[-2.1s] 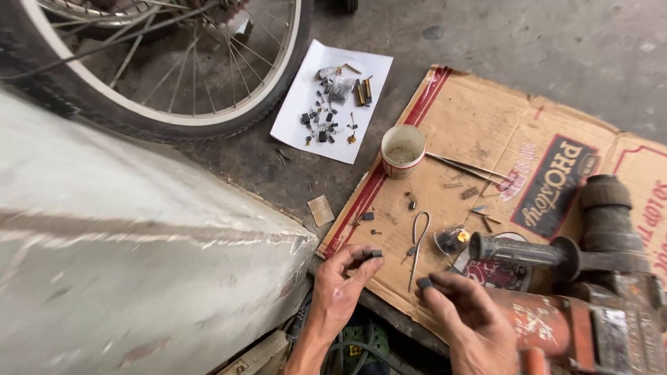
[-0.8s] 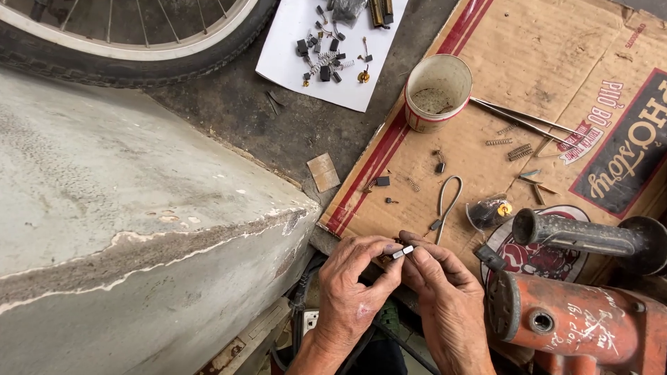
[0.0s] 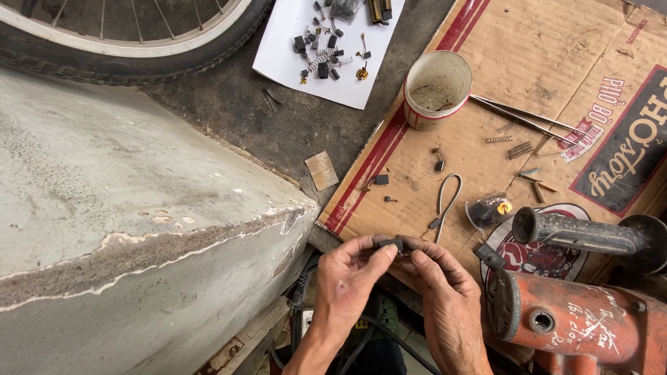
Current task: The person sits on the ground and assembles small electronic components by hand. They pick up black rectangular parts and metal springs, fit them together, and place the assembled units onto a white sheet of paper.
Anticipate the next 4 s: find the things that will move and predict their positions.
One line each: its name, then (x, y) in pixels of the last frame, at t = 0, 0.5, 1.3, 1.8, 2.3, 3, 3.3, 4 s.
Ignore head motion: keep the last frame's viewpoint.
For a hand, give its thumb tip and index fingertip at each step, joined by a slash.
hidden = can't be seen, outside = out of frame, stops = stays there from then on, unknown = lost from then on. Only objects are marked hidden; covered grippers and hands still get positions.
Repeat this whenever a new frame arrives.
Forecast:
carbon brush with wire and brass cap: (388, 245) (394, 241) (392, 223) (392, 223) (392, 223) (392, 223) hidden hidden
carbon brush with spring: (401, 247) (392, 256) (405, 249) (396, 248) (401, 249) (405, 261) (443, 274) hidden
small clear plastic bag: (487, 211) (487, 211) (487, 211) (487, 211) (487, 211) (487, 211) (487, 211) (514, 272)
new carbon brush with spring and brass cap: (493, 210) (493, 210) (493, 210) (493, 210) (493, 210) (493, 210) (493, 210) (504, 273)
left hand: (394, 250)/(394, 244) (384, 241)/(393, 244) (397, 240)/(401, 225) (384, 234)/(388, 228) (388, 239)/(395, 239) (404, 245)/(408, 238) (448, 216)/(455, 213) (525, 314)/(521, 269)
right hand: (417, 254)/(405, 245) (405, 259)/(402, 243) (420, 249)/(416, 243) (411, 256)/(403, 239) (418, 254)/(412, 249) (415, 264)/(412, 258) (470, 276)/(472, 270) outside

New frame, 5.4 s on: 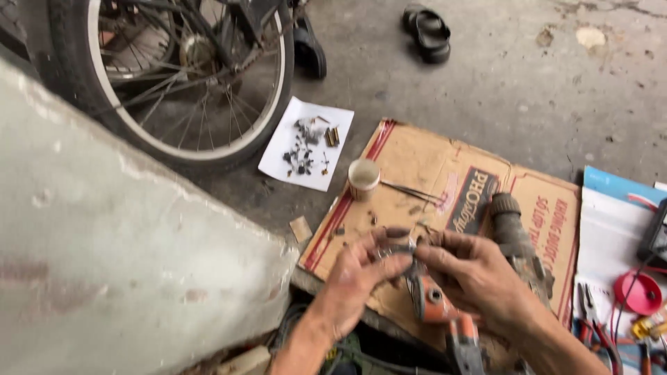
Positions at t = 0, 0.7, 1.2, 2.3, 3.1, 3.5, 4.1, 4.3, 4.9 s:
small clear plastic bag: (396, 253) (391, 247) (407, 228) (395, 233) (397, 241) (402, 240) (399, 240) (399, 242) (402, 235)
new carbon brush with spring and brass cap: hidden (391, 250) hidden hidden hidden hidden hidden hidden (402, 235)
left hand: (408, 258)/(411, 236) (390, 233)/(388, 224) (410, 246)/(402, 226) (395, 243)/(393, 233) (392, 240)/(396, 240) (401, 245)/(403, 245) (397, 246)/(399, 252) (397, 245)/(398, 252) (393, 239)/(389, 231)
right hand: (420, 251)/(414, 258) (406, 247)/(410, 247) (408, 231)/(418, 244) (406, 234)/(399, 241) (398, 239)/(396, 247) (403, 236)/(402, 246) (404, 249)/(405, 244) (406, 251)/(410, 243) (417, 242)/(414, 243)

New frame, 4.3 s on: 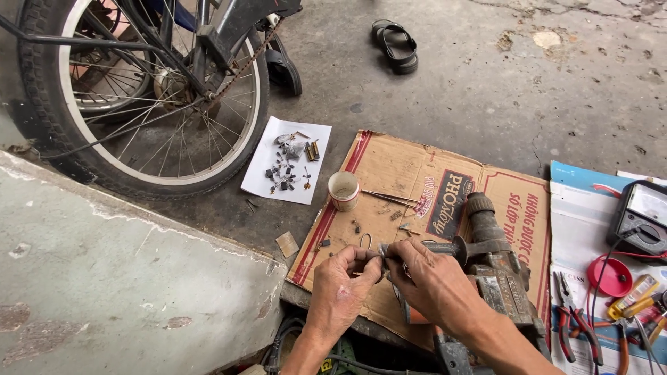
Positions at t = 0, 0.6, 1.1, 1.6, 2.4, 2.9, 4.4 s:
new carbon brush with spring and brass cap: hidden (384, 250) (383, 252) (382, 253) (378, 260) (366, 250) (373, 260)
left hand: (379, 260)/(382, 266) (374, 256)/(370, 247) (379, 258)/(380, 246) (378, 260)/(376, 250) (372, 256)/(376, 249) (356, 249)/(361, 242) (369, 261)/(371, 254)
right hand: (390, 265)/(392, 256) (398, 255)/(396, 257) (394, 270)/(389, 261) (402, 251)/(396, 239) (393, 251)/(385, 248) (391, 242)/(386, 252) (390, 265)/(385, 265)

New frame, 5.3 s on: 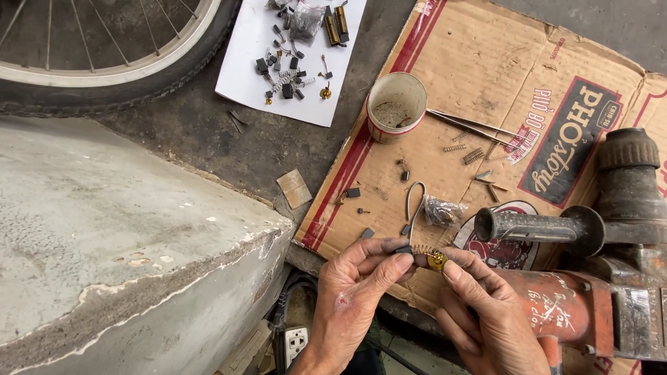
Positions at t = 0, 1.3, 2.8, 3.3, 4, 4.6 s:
new carbon brush with spring and brass cap: (414, 252) (374, 274) (381, 276) (380, 275) (383, 278) (387, 278)
left hand: (408, 260)/(408, 244) (362, 276)/(368, 265) (367, 282)/(371, 267) (369, 283)/(375, 268) (384, 286)/(384, 275) (389, 287)/(381, 280)
right hand: (450, 269)/(442, 259) (394, 274)/(389, 274) (409, 276)/(397, 271) (407, 273)/(392, 274) (398, 283)/(400, 271) (404, 277)/(403, 279)

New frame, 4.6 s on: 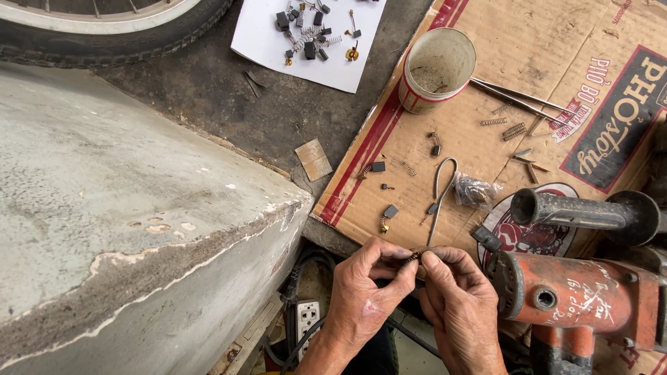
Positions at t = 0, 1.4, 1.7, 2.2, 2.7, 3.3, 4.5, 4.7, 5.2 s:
new carbon brush with spring and brass cap: (413, 256) (416, 251) (413, 247) (410, 249) (408, 247) (416, 255) (391, 242) (395, 247) (412, 261)
left hand: (416, 265)/(407, 258) (414, 264)/(417, 245) (406, 253)/(407, 237) (404, 256)/(403, 240) (405, 255)/(402, 227) (428, 266)/(422, 246) (396, 252)/(395, 236) (404, 256)/(400, 244) (424, 271)/(419, 255)
right hand: (429, 256)/(428, 258) (436, 247)/(434, 254) (443, 245)/(441, 260) (437, 251)/(424, 242) (426, 254)/(423, 245) (426, 255)/(414, 250) (433, 259)/(438, 235) (442, 256)/(442, 227) (444, 254)/(438, 239)

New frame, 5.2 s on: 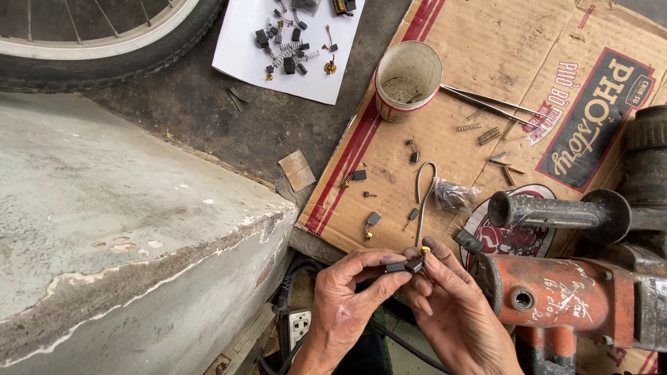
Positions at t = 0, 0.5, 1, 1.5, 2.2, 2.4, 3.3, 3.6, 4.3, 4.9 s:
carbon brush with spring: (416, 262) (401, 265) (402, 272) (403, 269) hidden hidden (447, 231) stops
new carbon brush with spring and brass cap: (394, 268) (384, 268) (387, 272) (391, 273) (416, 243) (427, 244) (373, 220) (371, 213) (487, 363) outside
small worn carbon brush: (414, 156) (414, 156) (414, 156) (414, 156) (414, 156) (414, 156) (414, 156) (414, 152) outside (508, 360)
left hand: (407, 277)/(401, 261) (391, 268)/(386, 260) (397, 275)/(395, 259) (400, 272)/(400, 260) (424, 249)/(419, 244) (436, 249)/(432, 245) (379, 228)/(378, 213) (378, 222)/(376, 210) outside/(495, 355) outside
right hand: (427, 259)/(422, 245) (412, 265)/(409, 248) (408, 283)/(404, 268) (411, 282)/(407, 266) (496, 250)/(497, 229) (575, 204)/(564, 183) (443, 136)/(412, 136) (431, 144)/(423, 150) (516, 369)/(499, 343) outside/(497, 352)

